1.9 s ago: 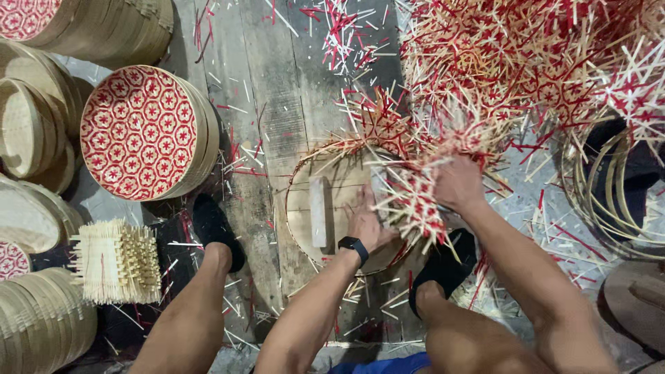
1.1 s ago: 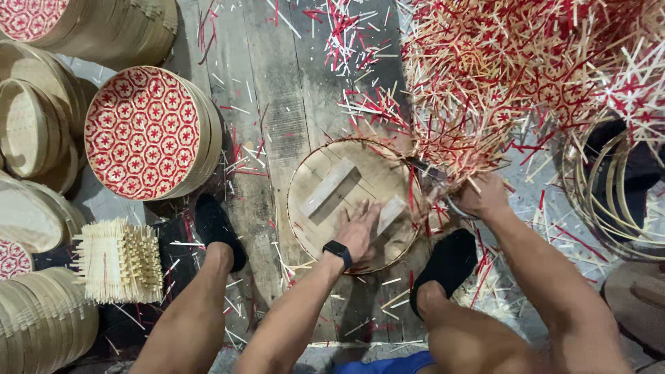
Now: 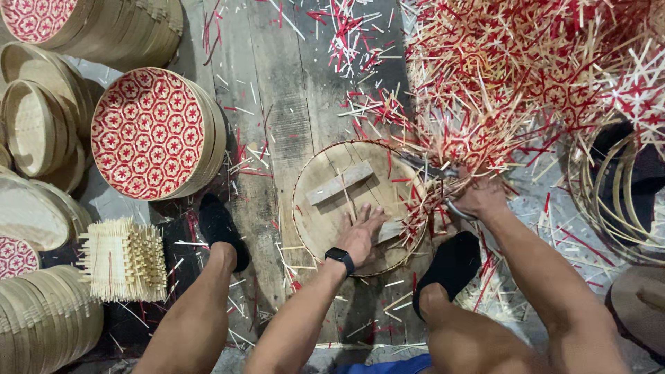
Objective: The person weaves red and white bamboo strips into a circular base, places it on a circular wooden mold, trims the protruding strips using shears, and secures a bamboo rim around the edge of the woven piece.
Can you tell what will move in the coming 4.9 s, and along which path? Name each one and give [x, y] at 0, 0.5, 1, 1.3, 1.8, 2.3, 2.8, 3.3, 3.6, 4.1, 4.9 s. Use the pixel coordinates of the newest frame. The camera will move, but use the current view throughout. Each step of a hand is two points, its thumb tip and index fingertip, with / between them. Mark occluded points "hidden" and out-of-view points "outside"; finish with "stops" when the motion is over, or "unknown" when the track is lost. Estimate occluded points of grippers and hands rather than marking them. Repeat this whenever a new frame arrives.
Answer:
metal shears: [443, 183] [455, 180] [449, 176] [505, 195] [523, 150] [492, 198] [492, 203] stops
round wooden mold with two handles: [359, 208] [356, 207] [357, 209] [366, 209] [366, 209] [366, 209] [366, 209] [360, 212] [358, 216] [360, 215] [357, 190]
round red and white woven tray: [359, 208] [356, 207] [357, 209] [360, 209] [360, 209] [363, 210] [363, 221] [361, 214] [360, 217] [362, 215] [359, 189]
bunch of red and white bamboo offcuts: [462, 145] [471, 134] [471, 129] [498, 132] [514, 81] [523, 53] stops
left hand: [369, 254]/[387, 216] [354, 241]/[377, 226] [353, 247]/[380, 233] [390, 248]/[377, 222] [414, 86]/[398, 68] [384, 147]/[378, 144] [395, 160]/[385, 155] [311, 175]/[308, 178] [310, 180]/[306, 179] [302, 229]/[302, 230] [341, 250]/[337, 248]
right hand: [446, 194]/[463, 175] [458, 189]/[471, 172] [453, 180]/[461, 173] [493, 200]/[501, 184] [511, 151]/[535, 135] [485, 214]/[497, 205] [424, 213]/[430, 217] [498, 159]/[526, 141] [428, 221]/[429, 218] [432, 220]/[430, 217] [426, 208]/[429, 209]

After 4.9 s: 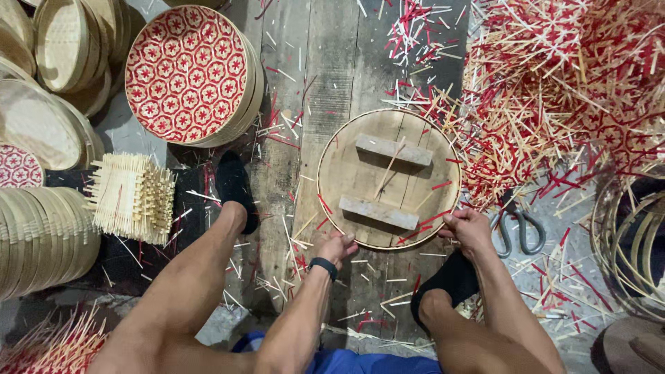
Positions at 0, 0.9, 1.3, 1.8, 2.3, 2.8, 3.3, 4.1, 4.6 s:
round wooden mold with two handles: [389, 180] [412, 150] [437, 154] [443, 233] [455, 231] [462, 239] [411, 187] [384, 184] [384, 184]
round red and white woven tray: [389, 180] [396, 129] [425, 123] [323, 141] [339, 149] [329, 25] outside stops
left hand: [350, 236]/[346, 233] [353, 181]/[343, 153] [378, 169]/[372, 139] [248, 157]/[263, 154] [307, 199]/[318, 197] [329, 112]/[330, 107] [219, 199]/[215, 189] [231, 187]/[229, 182] [224, 194]/[225, 192]
right hand: [447, 214]/[449, 215] [378, 177]/[385, 161] [414, 184]/[416, 169] [474, 258]/[458, 228] [505, 244]/[489, 214] [505, 249]/[492, 231] [480, 222]/[458, 205] [421, 249]/[414, 254] [427, 247]/[421, 250]

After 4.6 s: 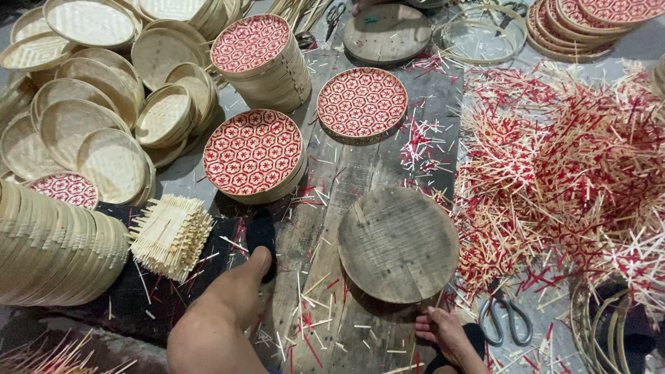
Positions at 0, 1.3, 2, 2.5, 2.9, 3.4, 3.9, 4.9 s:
square red and white woven mat: hidden [408, 234] [407, 225] [422, 227] [414, 236] stops
thin bamboo hoop: hidden hidden hidden hidden outside outside [543, 192] [500, 295]
left hand: [282, 220]/[281, 220] [371, 250]/[345, 226] [374, 249]/[356, 217] [383, 296]/[405, 261] [379, 297]/[403, 258] [385, 294]/[401, 254] [406, 137]/[423, 151] [409, 192]/[400, 223]
right hand: [429, 306]/[422, 311] [464, 280]/[470, 277] [441, 262]/[467, 248] [496, 272]/[507, 268] [601, 356]/[606, 359] outside outside [437, 204]/[489, 216]

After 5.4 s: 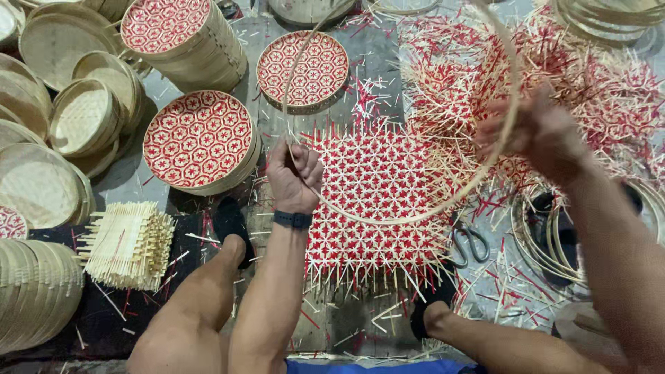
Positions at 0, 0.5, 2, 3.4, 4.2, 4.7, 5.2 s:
thin bamboo hoop: [400, 104] [401, 163] [450, 235] [373, 110] [366, 145] [372, 157] [329, 136]
left hand: [280, 135]/[295, 154] [296, 122]/[296, 145] [367, 152]/[369, 183] [265, 135]/[281, 134] [268, 134]/[273, 145] [284, 135]/[293, 137] [284, 128]/[298, 130]
right hand: [543, 82]/[501, 104] [504, 109]/[501, 141] [406, 150]/[447, 159] [481, 116]/[471, 97] [452, 129]/[444, 115] [445, 158]/[438, 148] [422, 139]/[414, 131]

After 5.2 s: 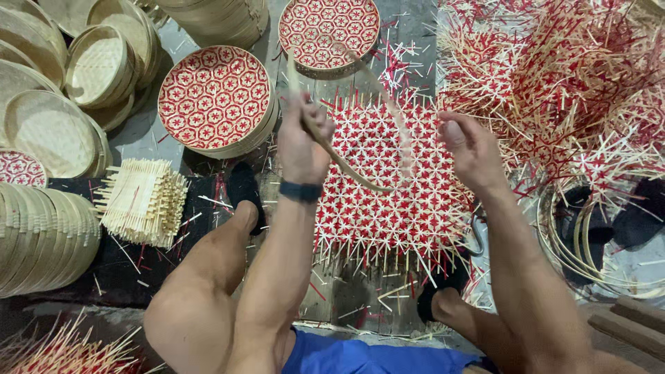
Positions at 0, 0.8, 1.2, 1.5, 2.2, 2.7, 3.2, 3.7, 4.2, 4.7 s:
thin bamboo hoop: [348, 114] [389, 119] [399, 165] [428, 185] [445, 188] outside outside outside stops
thin bamboo hoop: hidden hidden hidden hidden hidden hidden hidden [633, 210] [632, 197] outside
left hand: [300, 103]/[314, 106] [275, 120]/[292, 124] [307, 111]/[316, 125] [366, 127]/[361, 152] [374, 138]/[364, 162] [377, 138]/[368, 120] [354, 160]/[349, 157] [360, 169]/[355, 165] [362, 169]/[357, 164] [355, 164]/[353, 160]
right hand: [451, 125]/[442, 115] [500, 116]/[479, 112] [495, 116]/[477, 120] [439, 137]/[465, 98] [460, 129]/[478, 129] [644, 191]/[645, 184] outside [581, 253]/[597, 242] [617, 230]/[620, 221] outside

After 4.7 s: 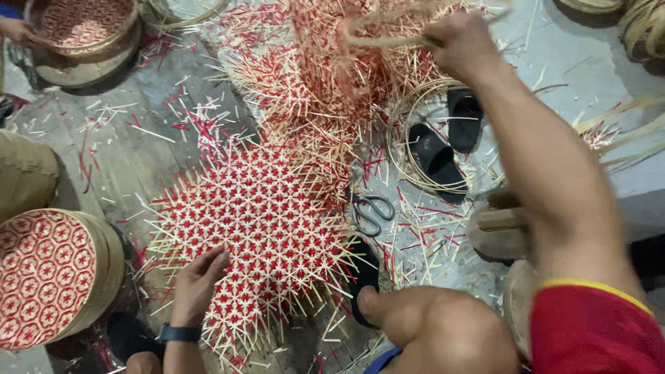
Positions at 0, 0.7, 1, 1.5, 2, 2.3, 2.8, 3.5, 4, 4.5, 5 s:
square red and white woven mat: [253, 234] [253, 234] [253, 234] [253, 234] [253, 234] [253, 234] [253, 234] [253, 234] [253, 234] [253, 234] [265, 212]
thin bamboo hoop: [426, 23] [310, 92] [255, 148] [313, 245] [342, 285] [320, 255] [267, 219] [260, 236] [224, 193] [266, 208] [273, 210]
left hand: [222, 259]/[222, 251] [179, 219]/[194, 199] [102, 259]/[134, 236] [150, 301]/[195, 284] [129, 281]/[201, 310] [155, 276]/[200, 291] [113, 293]/[140, 310] [92, 265]/[106, 294] [110, 265]/[132, 272] [197, 253]/[197, 256] [223, 259]/[218, 260]
right hand: [428, 52]/[424, 49] [420, 11]/[426, 39] [347, 70]/[346, 105] [202, 253]/[235, 204] [197, 274]/[235, 261] [207, 228]/[254, 200] [270, 130]/[290, 132] [300, 138]/[314, 161] [298, 141]/[287, 149] [315, 179]/[308, 165] [320, 182]/[320, 175]

